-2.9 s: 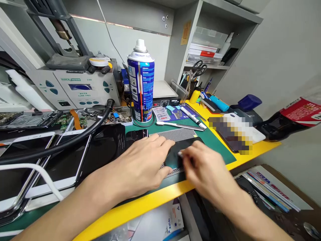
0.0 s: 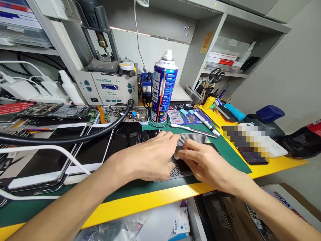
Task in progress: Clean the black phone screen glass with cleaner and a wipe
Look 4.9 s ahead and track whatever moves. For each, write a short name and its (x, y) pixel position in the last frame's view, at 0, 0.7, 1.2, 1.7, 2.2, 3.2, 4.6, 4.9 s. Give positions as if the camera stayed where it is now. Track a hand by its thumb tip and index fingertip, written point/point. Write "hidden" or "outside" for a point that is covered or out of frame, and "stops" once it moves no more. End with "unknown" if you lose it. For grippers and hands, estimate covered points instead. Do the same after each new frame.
small white wipe: (176, 156) (180, 160) (185, 161) (181, 171) (182, 171) (182, 156) (196, 164) (216, 160)
left hand: (174, 164)/(181, 147) (167, 157)/(187, 149) (168, 156)/(186, 149) (169, 159)/(185, 150) (170, 158)/(180, 157) (168, 156)/(183, 151) (181, 165)/(187, 145) (181, 166)/(187, 145)
right hand: (188, 158)/(178, 161) (194, 166)/(180, 167) (197, 165)/(184, 163) (207, 181)/(182, 175) (205, 182)/(181, 175) (192, 159)/(183, 157) (203, 167)/(197, 168) (218, 163)/(212, 163)

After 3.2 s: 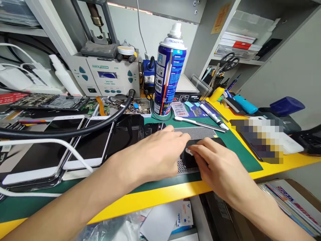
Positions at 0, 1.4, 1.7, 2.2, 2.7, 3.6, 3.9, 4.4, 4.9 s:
black phone screen: (203, 151) (209, 151) (209, 152) (210, 149) (209, 147) (210, 152) (212, 147) (210, 151) (210, 151)
small white wipe: (189, 151) (204, 160) (225, 157) (190, 159) (196, 154) (220, 138) (194, 148) (223, 137) (222, 138)
left hand: (174, 152)/(190, 147) (188, 162)/(194, 140) (188, 163)/(194, 140) (185, 161)/(194, 141) (187, 161)/(194, 141) (189, 163)/(197, 141) stops
right hand: (199, 155)/(189, 153) (212, 163)/(205, 164) (228, 160)/(221, 160) (198, 162)/(195, 169) (206, 157)/(201, 162) (224, 139)/(220, 145) (203, 150)/(200, 156) (230, 139)/(223, 144) (229, 139)/(223, 145)

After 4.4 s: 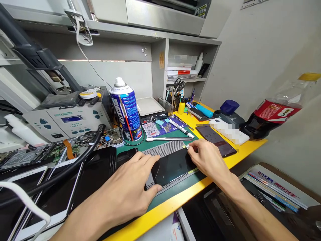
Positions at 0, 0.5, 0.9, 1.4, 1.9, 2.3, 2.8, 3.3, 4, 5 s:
black phone screen: (174, 165) (174, 165) (174, 165) (169, 168) (170, 168) (174, 165) (167, 170) (174, 162) (175, 161) (172, 166)
small white wipe: (188, 147) (187, 147) (196, 159) (168, 156) (172, 154) hidden hidden hidden hidden (185, 157)
left hand: (158, 184)/(163, 158) (159, 184)/(163, 158) (159, 185)/(163, 159) (160, 185)/(163, 159) (159, 184)/(160, 155) (155, 185)/(157, 169) (158, 186)/(156, 165) (157, 183)/(158, 153) stops
right hand: (192, 146)/(190, 153) (192, 147)/(190, 154) (197, 158)/(196, 161) (176, 154)/(178, 163) (176, 153)/(176, 159) (158, 163)/(154, 168) (163, 166)/(154, 175) (167, 163)/(166, 169) (168, 167)/(167, 172) (188, 158)/(188, 163)

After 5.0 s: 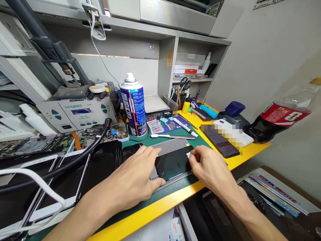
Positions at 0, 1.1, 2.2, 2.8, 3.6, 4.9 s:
small white wipe: (189, 155) (192, 163) (195, 153) (195, 153) hidden (183, 167)
left hand: (165, 179)/(162, 150) (164, 178)/(162, 150) (165, 178)/(163, 151) (164, 178)/(162, 150) (164, 180)/(158, 165) (155, 177)/(163, 152)
right hand: (192, 155)/(191, 161) (195, 164)/(194, 171) (200, 152)/(195, 157) (201, 152)/(197, 158) (163, 157)/(162, 164) (188, 166)/(181, 169)

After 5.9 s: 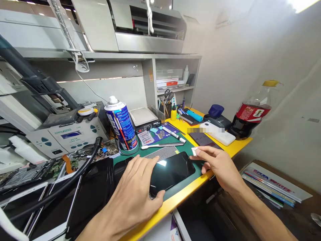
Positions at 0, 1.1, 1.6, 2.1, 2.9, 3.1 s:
black phone screen: (171, 173) (171, 152) (166, 149) (163, 153) stops
small white wipe: (195, 151) (175, 105) (161, 104) (166, 107) (165, 112) (163, 115)
left hand: (158, 186)/(161, 159) (159, 164)/(145, 138) (152, 131)/(183, 144) (145, 136)/(178, 145) (143, 141)/(178, 148) (142, 141)/(178, 155)
right hand: (195, 149)/(193, 149) (176, 104)/(179, 110) (162, 103)/(164, 107) (168, 107)/(167, 106) (166, 112)/(163, 113) (166, 114)/(161, 117)

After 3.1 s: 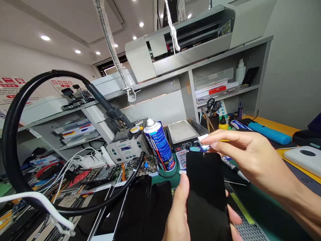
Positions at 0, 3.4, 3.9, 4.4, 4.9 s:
black phone screen: (207, 199) (216, 204) (202, 198) stops
small white wipe: (204, 141) (196, 154) (201, 141) (202, 141) (206, 135)
left hand: (177, 173)/(237, 220) (187, 176)/(245, 215) (178, 169)/(231, 201) (172, 169)/(219, 185) (175, 169)/(221, 187)
right hand: (209, 142)/(201, 144) (199, 144)/(213, 172) (200, 136)/(200, 146) (202, 135)/(201, 145) (204, 135)/(204, 135)

